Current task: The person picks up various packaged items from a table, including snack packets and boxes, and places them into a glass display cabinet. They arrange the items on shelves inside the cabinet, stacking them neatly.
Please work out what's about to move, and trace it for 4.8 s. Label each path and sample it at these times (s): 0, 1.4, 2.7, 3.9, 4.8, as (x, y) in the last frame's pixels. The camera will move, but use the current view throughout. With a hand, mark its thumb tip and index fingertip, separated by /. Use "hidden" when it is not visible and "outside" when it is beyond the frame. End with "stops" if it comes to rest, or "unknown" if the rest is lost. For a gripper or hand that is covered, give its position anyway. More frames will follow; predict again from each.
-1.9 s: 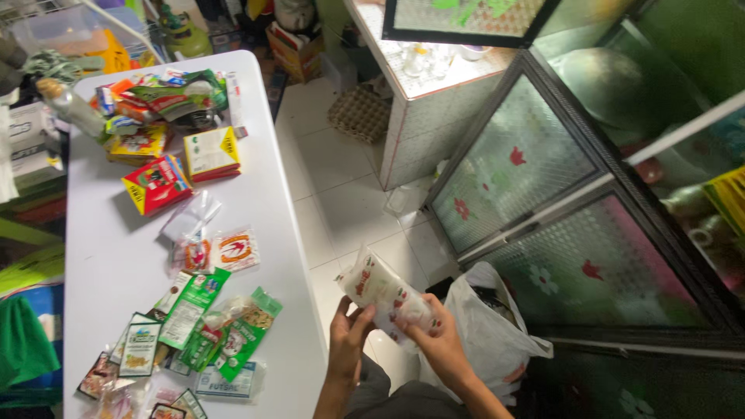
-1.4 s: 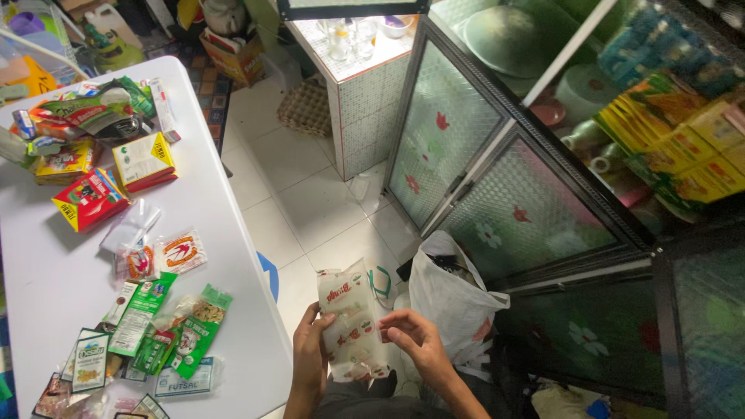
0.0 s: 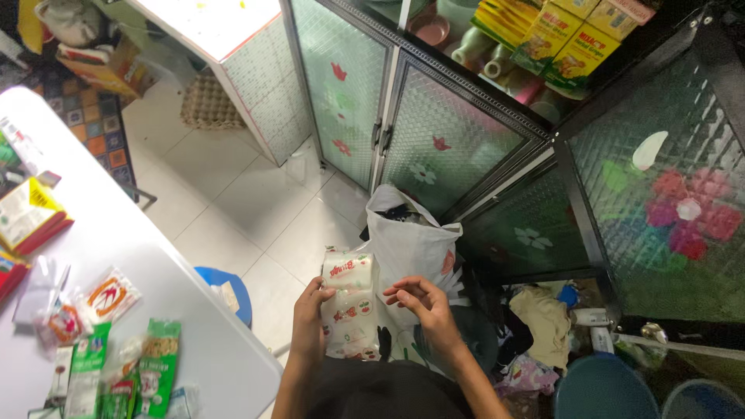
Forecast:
white plastic packets with red print: (350, 304) (416, 85) (504, 71) (486, 88) (513, 67)
left hand: (330, 291)/(340, 279) (392, 88)/(401, 85) (483, 60)/(483, 55) (464, 81)/(463, 76) (486, 81)/(490, 56)
right hand: (401, 294)/(394, 288) (418, 99)/(423, 93) (499, 87)/(511, 80) (481, 98)/(488, 99) (518, 77)/(527, 66)

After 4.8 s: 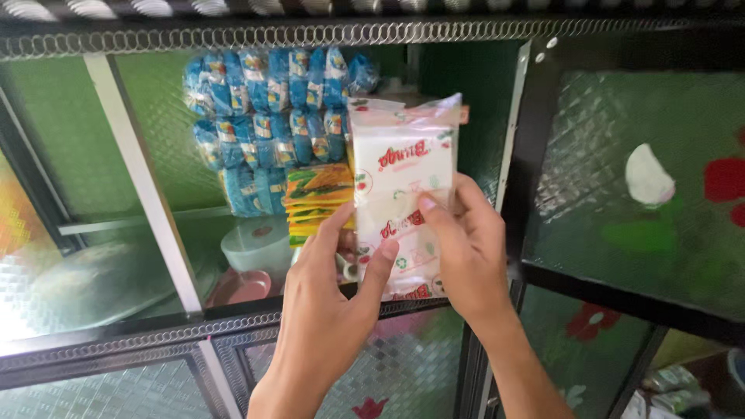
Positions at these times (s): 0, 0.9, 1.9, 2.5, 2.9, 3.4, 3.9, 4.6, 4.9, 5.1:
white plastic packets with red print: (404, 198) (422, 130) (412, 86) (413, 80) (412, 77) (411, 81) (409, 84) (433, 93) stops
left hand: (387, 249)/(351, 211) (442, 170)/(395, 96) (428, 92)/(407, 79) (418, 89)/(411, 72) (400, 79)/(401, 59) (403, 78)/(405, 84) (404, 97)/(403, 87) (424, 98)/(430, 96) (428, 97)/(435, 103) (430, 89)/(428, 107)
right hand: (427, 204)/(418, 183) (465, 72)/(450, 71) (446, 104)/(445, 68) (445, 84)/(442, 55) (439, 71)/(437, 47) (434, 86)/(425, 65) (451, 102)/(438, 73) (413, 148)/(436, 86) (406, 155)/(435, 94) (407, 154)/(433, 98)

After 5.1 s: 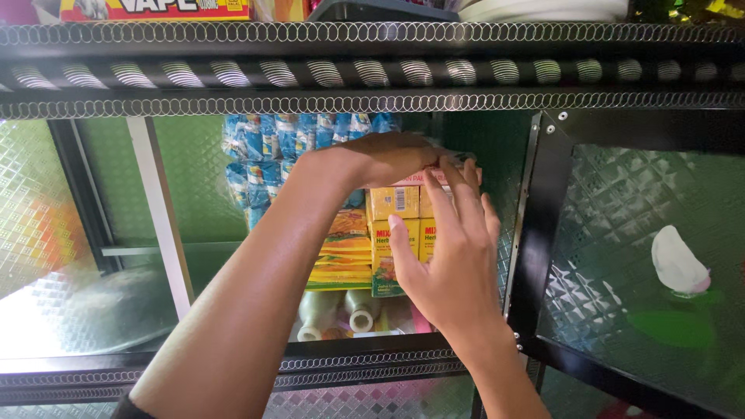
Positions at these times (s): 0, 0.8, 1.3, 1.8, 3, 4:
white plastic packets with red print: (442, 159) (421, 152) stops
left hand: (435, 155)/(438, 170) (400, 160)/(411, 138) (389, 173)/(392, 159) (388, 173)/(395, 161) (376, 285)/(367, 289) (352, 309)/(347, 307)
right hand: (400, 223)/(430, 171) (400, 228)/(419, 185) (403, 229)/(423, 184) (403, 231)/(424, 182) (375, 305)/(397, 320) (379, 305)/(407, 323)

